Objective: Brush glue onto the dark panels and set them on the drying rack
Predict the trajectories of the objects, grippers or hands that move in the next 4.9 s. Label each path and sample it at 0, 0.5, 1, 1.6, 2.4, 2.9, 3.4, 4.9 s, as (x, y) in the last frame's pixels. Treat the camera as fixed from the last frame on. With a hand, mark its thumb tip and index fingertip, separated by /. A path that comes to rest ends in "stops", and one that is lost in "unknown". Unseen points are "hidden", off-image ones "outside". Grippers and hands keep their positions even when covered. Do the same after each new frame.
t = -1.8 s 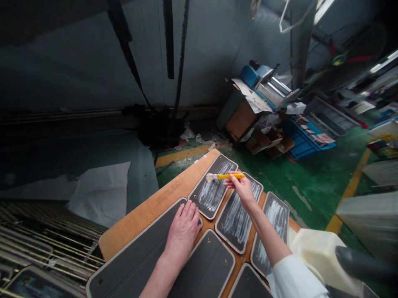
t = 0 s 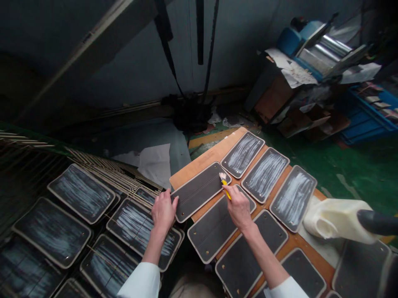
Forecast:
yellow-handled glue brush: (226, 187) (214, 201) (203, 214) (186, 225) (207, 197) (199, 198) (219, 179) (190, 224)
left hand: (175, 196)/(171, 190) (176, 196)/(173, 199) stops
right hand: (227, 193)/(223, 187) (217, 209)/(211, 202) (207, 221)/(202, 215) (189, 234)/(183, 227) (209, 206)/(204, 199) (206, 196)/(202, 196) (219, 187)/(216, 182) (194, 230)/(190, 226)

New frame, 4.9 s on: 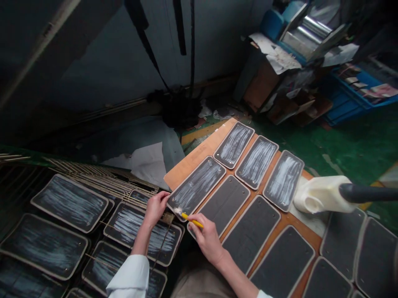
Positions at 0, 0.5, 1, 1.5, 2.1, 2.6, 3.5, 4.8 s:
yellow-handled glue brush: (188, 218) (364, 249) (342, 222) (358, 245) (360, 240) (354, 239) (361, 253) (341, 246)
left hand: (171, 195)/(170, 195) (187, 234)/(184, 228) (210, 264)/(200, 261) (211, 257)/(204, 254) (211, 254)/(207, 253) (213, 254)/(208, 253) (208, 246)/(206, 248) (203, 244)/(203, 248)
right hand: (192, 223)/(187, 220) (372, 259)/(360, 246) (341, 225)/(332, 218) (360, 252)/(347, 240) (369, 244)/(365, 239) (369, 244)/(360, 244) (377, 266)/(381, 265) (344, 256)/(336, 242)

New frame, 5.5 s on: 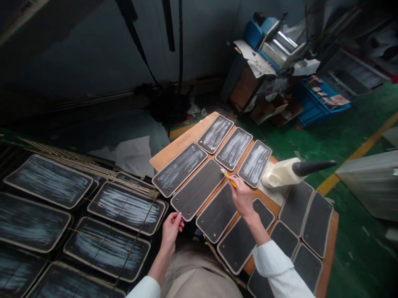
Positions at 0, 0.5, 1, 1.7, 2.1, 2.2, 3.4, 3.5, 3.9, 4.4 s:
yellow-handled glue brush: (229, 178) (201, 214) (224, 177) (205, 192) (202, 185) (191, 205) (217, 171) (209, 186) (239, 206) (208, 192)
right hand: (230, 183)/(227, 178) (204, 224)/(199, 219) (225, 180)/(222, 176) (207, 200)/(203, 195) (204, 192)/(200, 188) (193, 213)/(187, 210) (218, 177)/(215, 173) (211, 192)/(207, 188) (244, 213)/(240, 207) (210, 199)/(205, 194)

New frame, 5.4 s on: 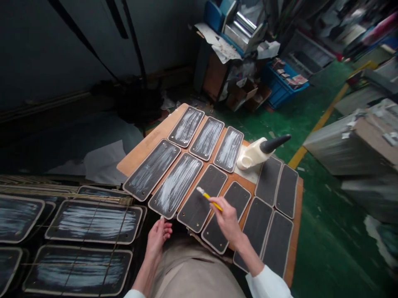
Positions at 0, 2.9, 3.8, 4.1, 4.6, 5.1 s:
yellow-handled glue brush: (210, 199) (221, 208) (195, 220) (203, 207) (233, 212) (260, 206)
right hand: (213, 207)/(208, 202) (224, 216)/(217, 211) (198, 228)/(193, 224) (203, 220)/(198, 215) (236, 221)/(232, 215) (261, 213)/(258, 207)

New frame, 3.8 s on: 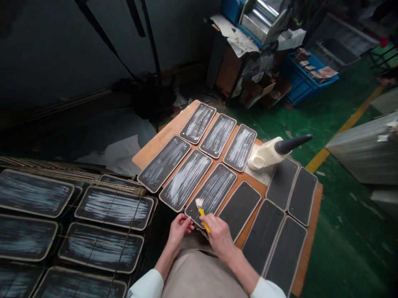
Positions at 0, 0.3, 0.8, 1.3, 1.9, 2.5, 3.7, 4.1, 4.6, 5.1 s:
yellow-handled glue brush: (203, 215) (211, 204) (241, 212) (270, 209) (245, 261) (246, 236) (262, 209) (242, 225) (248, 257) (309, 247)
right hand: (205, 224)/(200, 219) (210, 217)/(205, 211) (244, 221)/(240, 215) (272, 216)/(268, 209) (250, 271)/(243, 263) (249, 247)/(242, 239) (266, 215)/(260, 210) (244, 235)/(238, 228) (254, 265)/(248, 259) (313, 259)/(306, 248)

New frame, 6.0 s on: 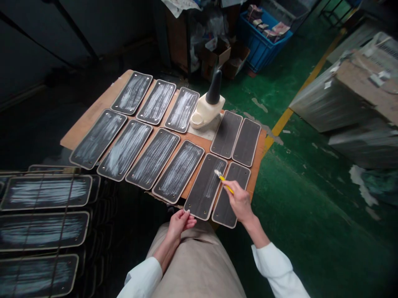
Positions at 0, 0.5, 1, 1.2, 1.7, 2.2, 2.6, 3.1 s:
yellow-handled glue brush: (224, 181) (207, 225) (221, 168) (214, 177) (205, 202) (204, 193) (221, 160) (205, 205)
right hand: (226, 190)/(221, 185) (210, 230)/(204, 228) (223, 174)/(219, 170) (215, 184)/(211, 181) (211, 201)/(207, 201) (210, 188)/(209, 188) (225, 161)/(224, 158) (208, 211)/(203, 209)

